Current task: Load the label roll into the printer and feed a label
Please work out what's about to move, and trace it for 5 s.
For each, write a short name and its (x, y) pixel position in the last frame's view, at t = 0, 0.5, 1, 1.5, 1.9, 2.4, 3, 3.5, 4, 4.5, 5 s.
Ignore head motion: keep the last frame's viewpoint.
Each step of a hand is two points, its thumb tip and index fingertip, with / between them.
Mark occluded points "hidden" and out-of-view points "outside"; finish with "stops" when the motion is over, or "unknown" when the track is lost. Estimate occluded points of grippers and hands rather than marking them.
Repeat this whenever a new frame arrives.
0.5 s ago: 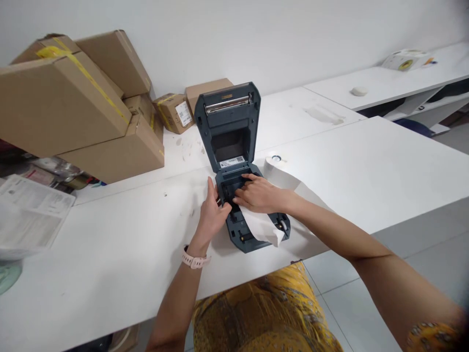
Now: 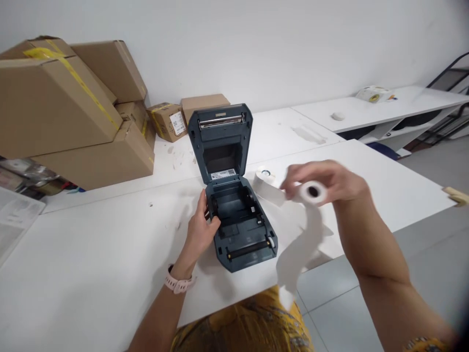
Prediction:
dark gray label printer: (231, 191) (228, 190) (231, 191) (235, 191) (229, 185) (231, 185) (231, 185) (230, 185) (229, 183) (230, 181) (241, 214)
small narrow paper roll: (313, 194) (293, 183) hidden hidden hidden (289, 185) stops
large white label roll: (265, 179) (265, 179) (267, 178) (248, 188) (235, 208) (234, 204) (234, 204) (234, 204) (234, 204) (234, 204) hidden
left hand: (218, 215)/(204, 189) (218, 214)/(203, 190) (218, 215)/(204, 188) (220, 217)/(206, 188) (220, 218)/(207, 188) (220, 218)/(209, 190) (237, 239)/(214, 211) (253, 260)/(254, 230) (265, 273)/(258, 232) (286, 325)/(285, 287) (221, 248)/(207, 219)
right hand: (317, 206)/(290, 187) (294, 186)/(291, 178) (272, 185)/(263, 166) (245, 205)/(233, 180) (236, 227)/(227, 210) (245, 250)/(226, 218) (263, 259)/(254, 252) (265, 224)/(254, 220) (267, 224)/(255, 222) (261, 80)/(233, 107) (273, 234)/(267, 197)

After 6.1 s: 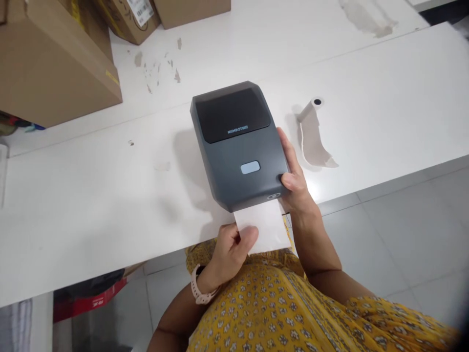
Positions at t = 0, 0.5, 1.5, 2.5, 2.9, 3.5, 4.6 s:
dark gray label printer: (240, 147) (240, 147) (236, 149) (242, 151) (249, 131) (221, 98) (227, 112)
large white label roll: (231, 139) (231, 139) (231, 139) (231, 139) (231, 139) (231, 139) (320, 84)
left hand: (256, 230)/(241, 250) (242, 227)/(235, 250) (247, 212)/(205, 177) (225, 209)/(202, 178) (186, 170)/(182, 140) (211, 153)/(196, 133) (213, 152)/(196, 133)
right hand: (275, 172)/(276, 127) (279, 180)/(283, 131) (254, 184)/(245, 171) (290, 189)/(285, 150) (317, 147)/(320, 53) outside (326, 78)/outside

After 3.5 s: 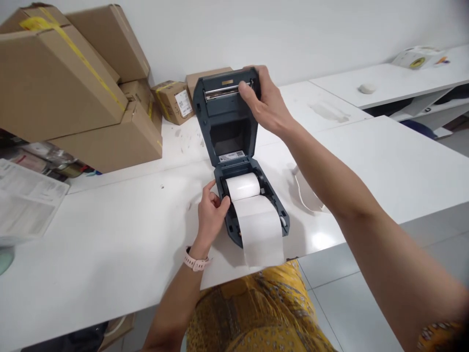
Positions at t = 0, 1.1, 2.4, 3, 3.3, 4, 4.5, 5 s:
small narrow paper roll: hidden hidden (249, 182) (242, 191) stops
large white label roll: (243, 187) (300, 158) hidden (282, 169) stops
right hand: (239, 84)/(241, 66) (300, 158)/(287, 120) (252, 191)/(238, 180) (253, 222)/(238, 212) (258, 245)/(244, 221) (252, 244)/(242, 232) (245, 245)/(243, 224) (242, 245)/(243, 219)

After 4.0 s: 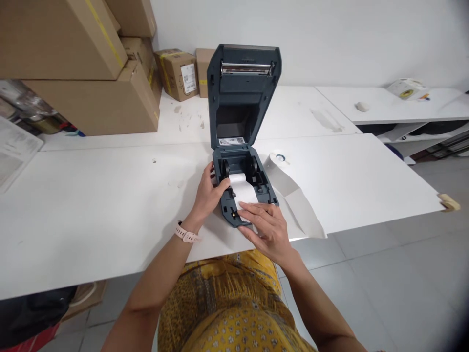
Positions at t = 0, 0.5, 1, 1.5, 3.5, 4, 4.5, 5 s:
dark gray label printer: (239, 145) (237, 147) (236, 150) (236, 151) (246, 160) (244, 165) (253, 176) (248, 186)
left hand: (228, 178)/(217, 162) (228, 178)/(218, 160) (230, 178)/(221, 161) (229, 176)/(218, 165) (259, 237)/(266, 221) (257, 220)/(263, 221) (257, 211)/(275, 205) (260, 228)/(271, 239)
right hand: (240, 225)/(233, 212) (234, 225)/(235, 206) (230, 226)/(235, 201) (233, 228)/(237, 204) unknown

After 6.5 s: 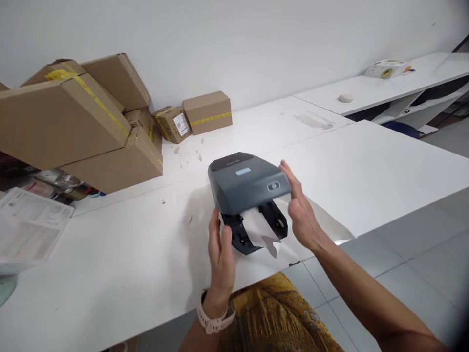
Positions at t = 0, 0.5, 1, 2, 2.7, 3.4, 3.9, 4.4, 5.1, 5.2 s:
dark gray label printer: (248, 196) (234, 177) (234, 175) (236, 182) (237, 180) (232, 174) stops
small narrow paper roll: hidden (242, 201) (239, 199) (298, 178) hidden hidden hidden (297, 181) stops
large white label roll: (275, 173) (275, 173) (275, 173) (275, 173) (275, 175) (240, 197) (237, 194) stops
left hand: (224, 223)/(216, 207) (232, 200)/(212, 187) (228, 204)/(216, 187) (224, 205)/(212, 188) (225, 205)/(218, 187) (224, 206)/(219, 189) (224, 206)/(220, 188) (224, 205)/(217, 187) (255, 215)/(244, 195) (276, 233)/(260, 207)
right hand: (289, 197)/(276, 165) (233, 129)/(242, 100) (244, 199)/(240, 205) (302, 180)/(290, 174) (279, 183)/(270, 170) (246, 210)/(232, 196) (243, 205)/(227, 188) (290, 198)/(280, 191) (255, 88)/(247, 79) (248, 70)/(236, 70)

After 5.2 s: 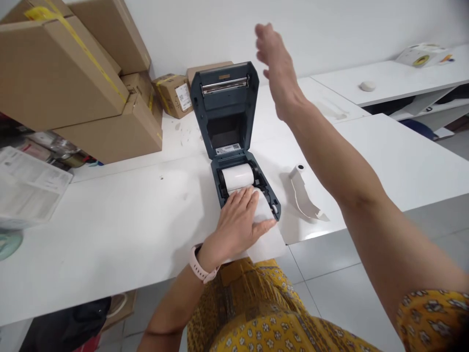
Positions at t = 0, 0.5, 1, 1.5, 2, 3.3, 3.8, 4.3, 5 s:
dark gray label printer: (233, 154) (243, 171) (242, 185) (247, 187) (247, 185) (250, 189) (250, 188) (254, 180) (246, 157)
left hand: (269, 218)/(257, 192) (280, 267)/(288, 240) (233, 203)/(217, 185) (239, 206)/(229, 186) (233, 232)/(226, 226) (213, 189)/(215, 178) (223, 210)/(218, 186) (208, 191)/(216, 169) (226, 186)/(220, 165)
right hand: (265, 32)/(251, 33) (273, 131)/(250, 131) (265, 197)/(270, 165) (267, 203)/(273, 174) (268, 205)/(283, 173) (270, 218)/(264, 193) (285, 216)/(282, 187) (285, 200)/(285, 160) (250, 126)/(250, 107)

